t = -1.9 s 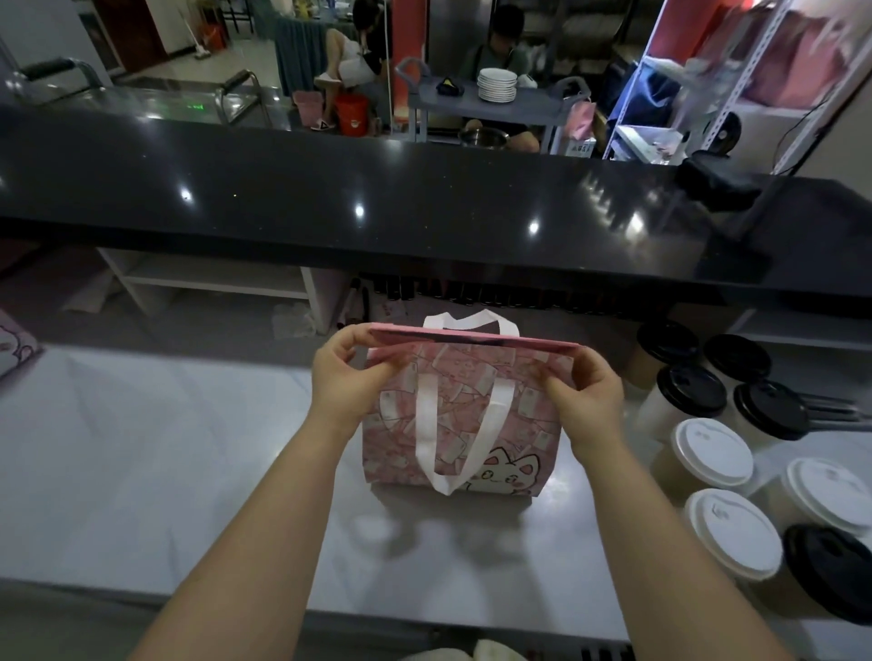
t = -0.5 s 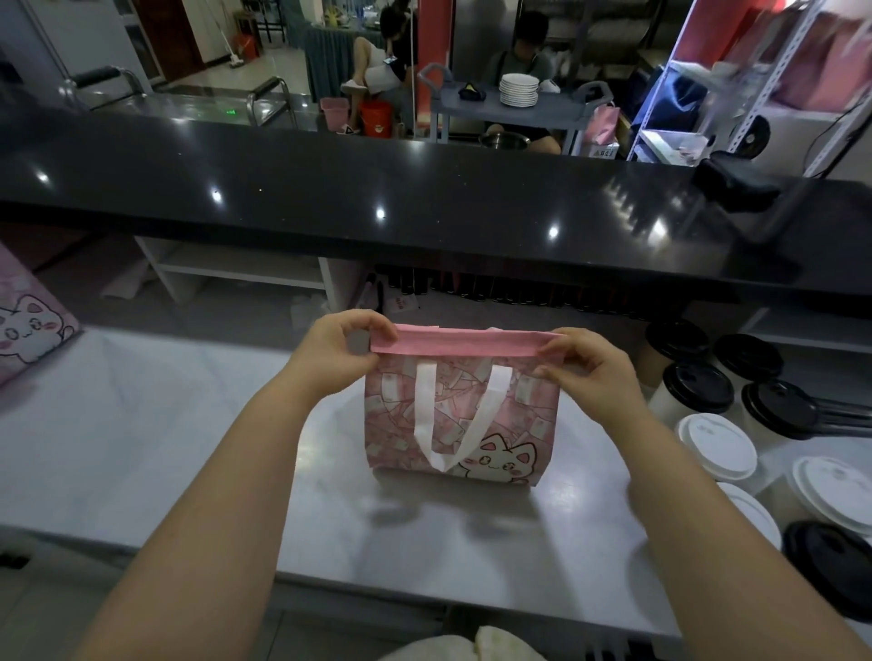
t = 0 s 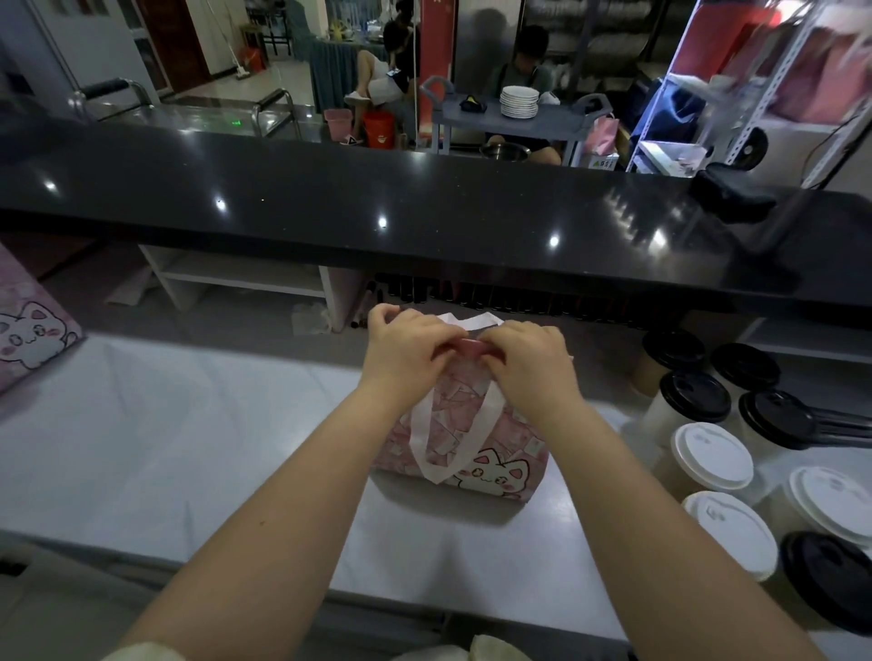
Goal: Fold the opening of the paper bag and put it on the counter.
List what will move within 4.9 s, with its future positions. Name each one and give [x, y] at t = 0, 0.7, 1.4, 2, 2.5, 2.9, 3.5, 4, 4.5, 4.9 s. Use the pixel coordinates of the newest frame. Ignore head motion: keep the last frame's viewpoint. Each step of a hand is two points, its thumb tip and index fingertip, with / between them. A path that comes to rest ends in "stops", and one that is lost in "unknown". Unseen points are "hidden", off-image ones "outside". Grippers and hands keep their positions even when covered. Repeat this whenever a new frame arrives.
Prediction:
pink cat-print bag with white handles: [461, 416] [459, 410] [455, 401] [454, 391] [454, 398] [459, 388] [458, 395] [436, 372] [129, 298] outside
left hand: [453, 347]/[465, 330] [420, 332]/[424, 334] [356, 337]/[379, 335] [375, 434]/[372, 421] [367, 452]/[365, 440] [371, 439]/[368, 429] [376, 464]/[376, 451] [351, 395]/[347, 384] outside unknown
right hand: [482, 347]/[477, 342] [517, 338]/[502, 341] [545, 332]/[533, 336] [518, 430]/[521, 413] [523, 448]/[527, 435] [531, 443]/[533, 429] [531, 464]/[532, 454] [513, 399]/[515, 392] [248, 284]/[252, 273] outside

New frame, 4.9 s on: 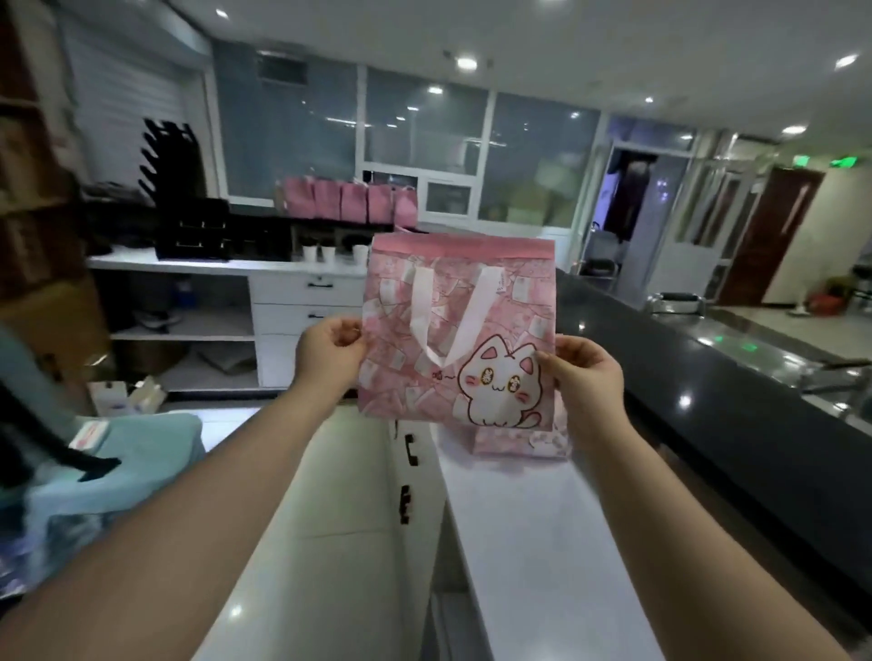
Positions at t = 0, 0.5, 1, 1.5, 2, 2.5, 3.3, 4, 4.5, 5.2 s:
pink cat-print bag with white handles: [458, 331] [340, 233] [348, 204] [370, 183] [416, 209] [489, 229] [536, 261] [540, 270] [534, 262] [524, 256]
left hand: [375, 333]/[370, 326] [267, 231]/[265, 220] [298, 196]/[297, 189] [328, 179]/[327, 174] [376, 198]/[376, 195] [448, 211]/[448, 209] [502, 256]/[501, 248] [508, 254]/[507, 249] [501, 248]/[499, 247] [494, 238]/[499, 235]
right hand: [535, 357]/[542, 351] [380, 242]/[384, 237] [379, 209]/[381, 205] [392, 190]/[395, 188] [420, 211]/[424, 209] [485, 226]/[489, 224] [506, 258]/[517, 257] [510, 263]/[517, 262] [511, 259]/[513, 257] [504, 248]/[507, 245]

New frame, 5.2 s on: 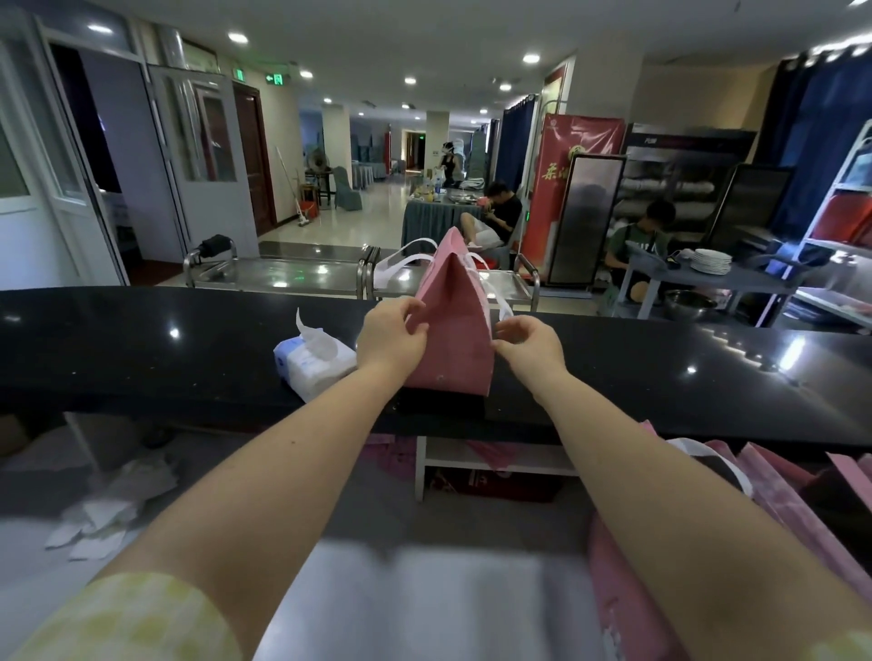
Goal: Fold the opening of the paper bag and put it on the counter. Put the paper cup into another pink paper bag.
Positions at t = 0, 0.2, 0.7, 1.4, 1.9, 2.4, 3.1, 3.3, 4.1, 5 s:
left hand: [423, 327]/[426, 310] [491, 329]/[488, 314] outside outside outside outside outside outside outside outside
right hand: [492, 341]/[496, 329] [540, 341]/[537, 325] outside outside outside outside outside outside outside outside

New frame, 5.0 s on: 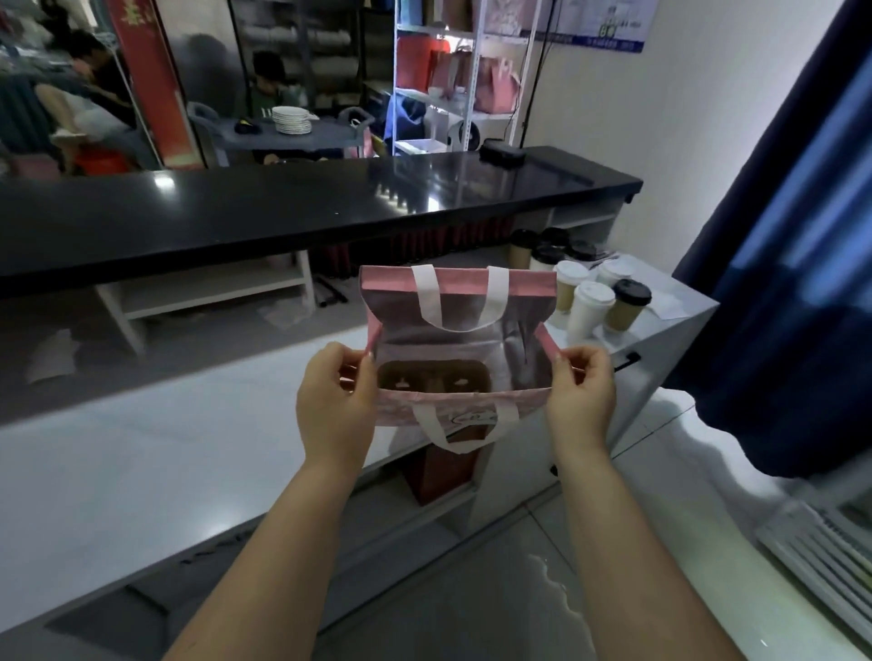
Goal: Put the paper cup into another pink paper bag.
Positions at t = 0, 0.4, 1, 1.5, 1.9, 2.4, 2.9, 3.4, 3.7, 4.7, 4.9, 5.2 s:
pink cat-print bag with white handles: [459, 354] [509, 341] [484, 267] [476, 277] [476, 278] [455, 283] [455, 283] [455, 283] [455, 283] [477, 276] stops
brown paper cup with white lid: [568, 285] [568, 285] [568, 285] [568, 285] [568, 285] [568, 285] [556, 283] [562, 272] [565, 223] [467, 251] [465, 273] [444, 288]
left hand: [368, 354]/[366, 372] [446, 329]/[446, 345] [435, 243]/[437, 254] [435, 247]/[436, 243] [462, 228]/[463, 220] [563, 222]/[559, 220] [555, 277]/[547, 267] [552, 270]/[547, 258] [558, 207]/[554, 193] [461, 270]/[446, 224] [469, 285]/[444, 220] [469, 292]/[447, 220]
right hand: [560, 353]/[559, 354] [597, 327]/[601, 326] [548, 251]/[551, 249] [529, 240]/[528, 235] [518, 220]/[521, 214] [576, 227]/[577, 221] [564, 283]/[565, 262] [572, 268]/[570, 243] [573, 225]/[572, 190] [476, 252]/[458, 216] [472, 275]/[449, 241] [456, 294]/[433, 249]

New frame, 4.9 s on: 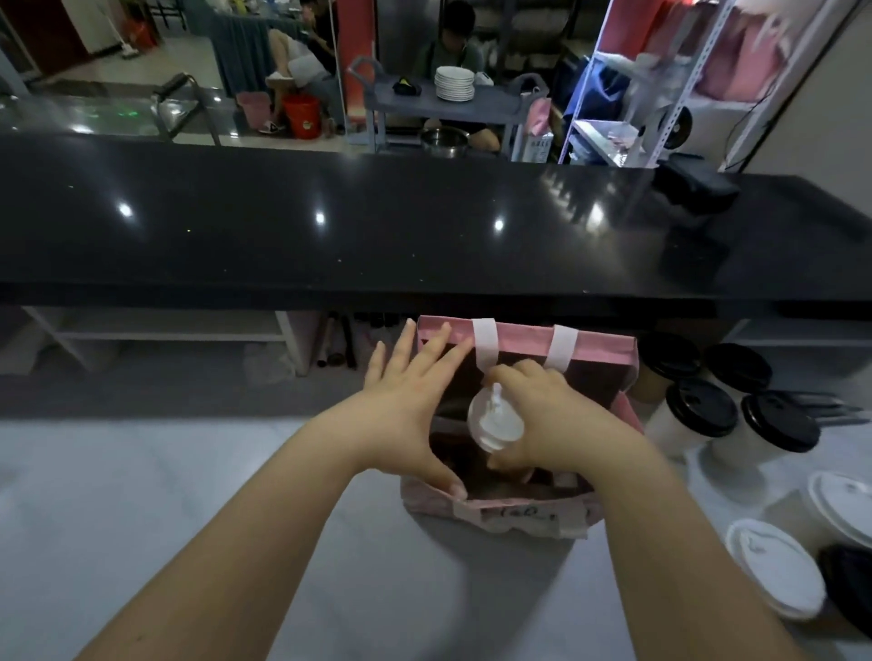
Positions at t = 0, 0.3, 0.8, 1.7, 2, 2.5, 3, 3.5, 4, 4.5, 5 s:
pink cat-print bag with white handles: [515, 439] [511, 447] [509, 454] [524, 480] [521, 484] [526, 467] [551, 455] [551, 455] [551, 455] [551, 455] [528, 444]
brown paper cup with white lid: [499, 420] [458, 427] [456, 446] [438, 474] [447, 449] stops
white paper cup with white lid: [768, 568] [768, 568] [768, 568] [768, 568] [768, 568] [768, 568] [768, 568] [768, 568] [735, 567] [808, 410] [592, 395]
left hand: [460, 490]/[470, 337] [449, 511]/[470, 344] [442, 510]/[449, 347] [452, 565]/[456, 374] [453, 558]/[451, 373] [482, 505]/[452, 361] [557, 390]/[555, 342] [786, 496]/[790, 457] [712, 515]/[729, 482] [672, 404]/[686, 357] [536, 458]/[569, 399]
right hand: [485, 458]/[477, 368] [451, 471]/[449, 368] [448, 487]/[441, 393] [431, 510]/[424, 415] [418, 500]/[421, 419] [433, 484]/[422, 413] [593, 433]/[577, 397] [809, 545]/[817, 484] [716, 589]/[732, 500] [779, 435]/[816, 346] [571, 412]/[569, 319]

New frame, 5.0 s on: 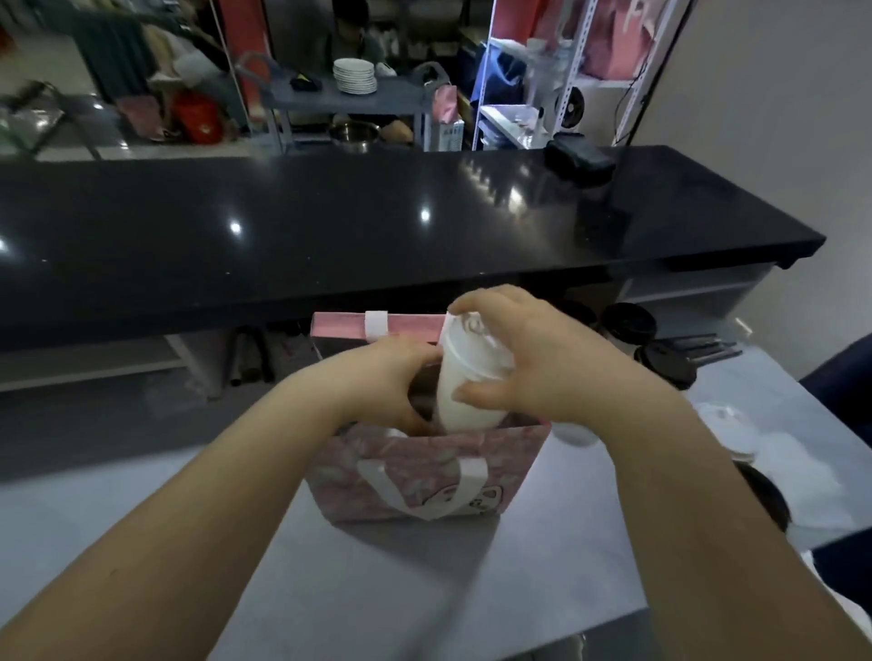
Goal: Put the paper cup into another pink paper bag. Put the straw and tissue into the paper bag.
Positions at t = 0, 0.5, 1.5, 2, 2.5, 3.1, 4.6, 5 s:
pink cat-print bag with white handles: [420, 429] [415, 430] [432, 432] [428, 444] [422, 435] [437, 433] stops
white paper cup with white lid: [473, 372] [458, 416] [441, 439] [432, 455] [434, 447] [436, 435] hidden hidden
left hand: [439, 440]/[466, 378] [423, 499]/[439, 342] [435, 495]/[427, 337] [425, 500]/[406, 342] [427, 474]/[402, 337] [413, 384]/[412, 329] [727, 398]/[716, 376] [715, 350]/[704, 337]
right hand: [454, 392]/[444, 304] [451, 444]/[441, 370] [448, 443]/[427, 380] [400, 471]/[416, 392] [403, 460]/[414, 398] [443, 438]/[420, 394] [765, 417]/[754, 401] [732, 376]/[719, 363]

